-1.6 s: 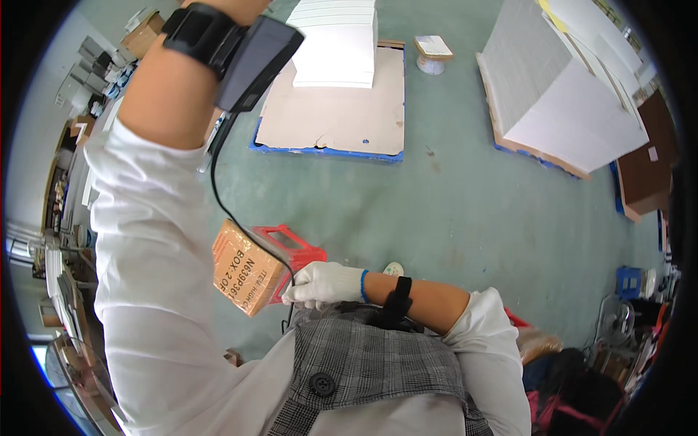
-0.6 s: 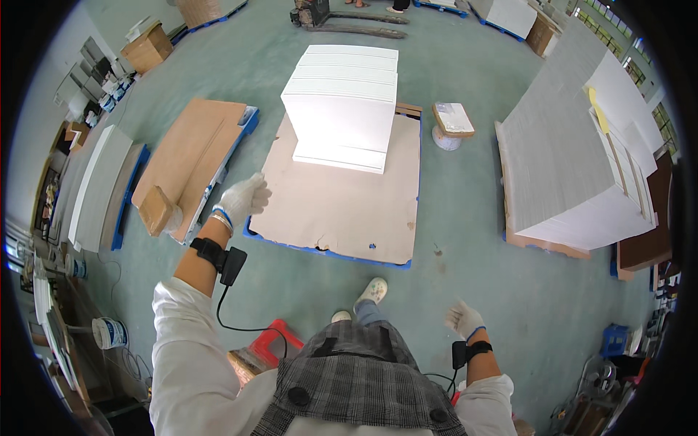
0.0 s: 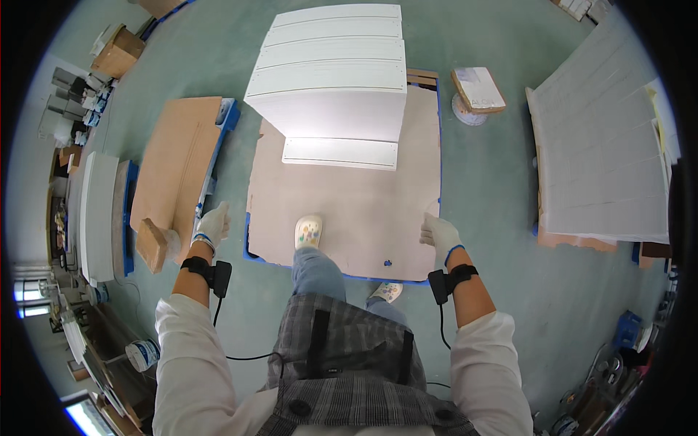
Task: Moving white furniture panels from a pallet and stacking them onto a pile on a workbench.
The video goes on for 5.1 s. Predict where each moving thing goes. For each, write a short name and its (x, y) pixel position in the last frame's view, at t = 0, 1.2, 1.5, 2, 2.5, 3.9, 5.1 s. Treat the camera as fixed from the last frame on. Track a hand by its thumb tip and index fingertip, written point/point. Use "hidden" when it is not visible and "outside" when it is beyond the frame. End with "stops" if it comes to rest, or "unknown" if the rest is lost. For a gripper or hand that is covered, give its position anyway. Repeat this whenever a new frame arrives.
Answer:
first bunch of white grooved panels: (340, 153) (342, 155) (334, 158) (332, 106) (328, 77) (345, 130) outside
left hand: (226, 203)/(224, 217) (287, 148)/(284, 161) (269, 154)/(271, 167) (232, 118)/(229, 117) (240, 80)/(227, 85) (223, 107)/(239, 99) outside
right hand: (426, 214)/(422, 222) (396, 158)/(402, 173) (393, 165)/(397, 180) (419, 110)/(423, 120) (423, 70)/(437, 79) (468, 172)/(459, 165) outside

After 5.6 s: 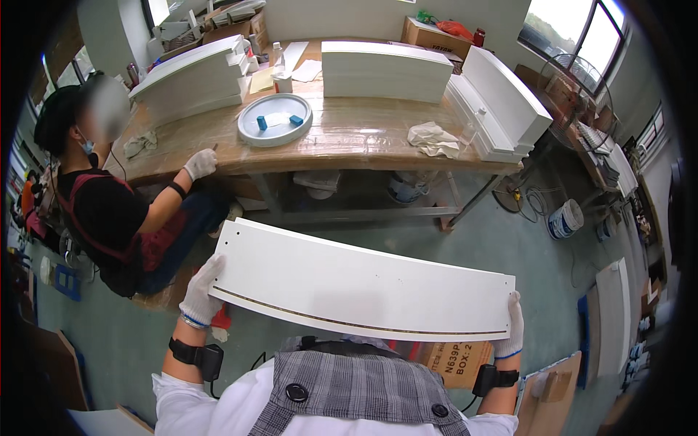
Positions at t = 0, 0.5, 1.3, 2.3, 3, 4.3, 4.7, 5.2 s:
first bunch of white grooved panels: (360, 286) (372, 136) (381, 105) (380, 106) (376, 116) hidden hidden hidden
left hand: (219, 267)/(228, 254) (244, 140)/(252, 140) (310, 106)/(309, 111) (316, 103)/(317, 116) (332, 113)/(337, 121) outside outside outside
right hand: (516, 293)/(496, 287) (471, 132)/(457, 134) (456, 101)/(449, 109) (449, 117)/(444, 131) (427, 117)/(438, 114) (242, 432)/(260, 431) outside outside

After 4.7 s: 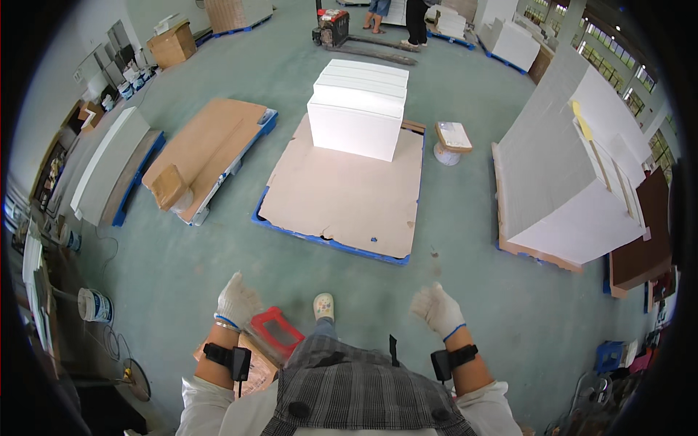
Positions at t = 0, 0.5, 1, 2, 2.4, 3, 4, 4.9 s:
second bunch of white grooved panels: (354, 112) (354, 112) (354, 112) (357, 113) (357, 114) (352, 118) (402, 187) outside
left hand: (235, 271)/(250, 282) (260, 166)/(264, 175) (285, 116)/(283, 130) (313, 105)/(307, 114) (311, 106)/(307, 114) (298, 108)/(300, 114) (368, 114)/(372, 128) outside
right hand: (440, 285)/(423, 294) (446, 244)/(429, 253) (429, 145)/(428, 155) (403, 118)/(405, 133) (401, 124)/(403, 140) (393, 127)/(392, 142) (415, 284)/(413, 295) outside

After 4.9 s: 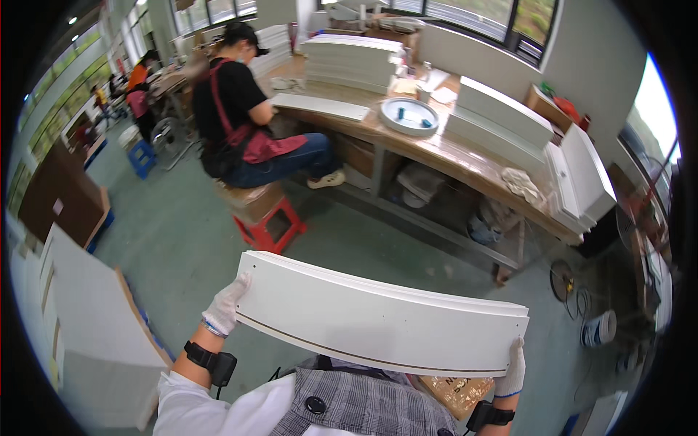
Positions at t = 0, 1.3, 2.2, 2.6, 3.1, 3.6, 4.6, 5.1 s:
second bunch of white grooved panels: (380, 317) (506, 118) (497, 114) (500, 117) (497, 109) (497, 109) hidden hidden
left hand: (244, 275)/(260, 274) (442, 99)/(444, 106) (453, 108)/(453, 111) (458, 102)/(455, 110) (442, 134)/(445, 140) (376, 200)/(387, 204) (382, 435)/(391, 420) outside
right hand: (522, 339)/(506, 328) (556, 161)/(548, 167) (541, 163)/(538, 174) (541, 178)/(547, 166) (537, 157)/(537, 162) (488, 119)/(474, 124) (217, 310)/(232, 321) (213, 411)/(226, 410)

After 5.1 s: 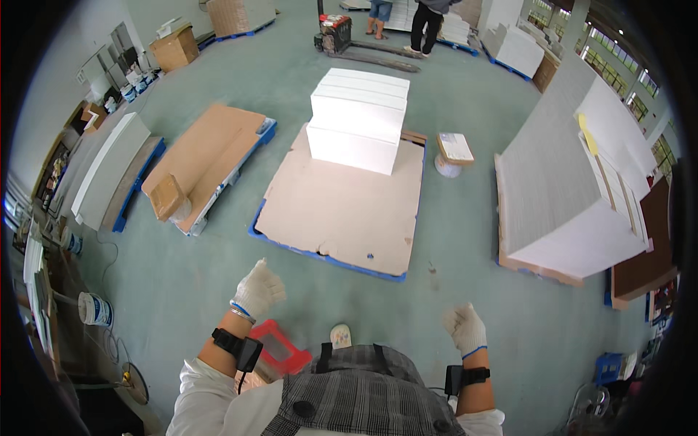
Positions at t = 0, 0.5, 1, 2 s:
left hand: (262, 259)/(266, 278) (268, 156)/(270, 166) (290, 109)/(287, 120) (293, 138)/(296, 138)
right hand: (469, 304)/(458, 312) (465, 204)/(454, 210) (441, 142)/(437, 149) (395, 148)/(399, 165)

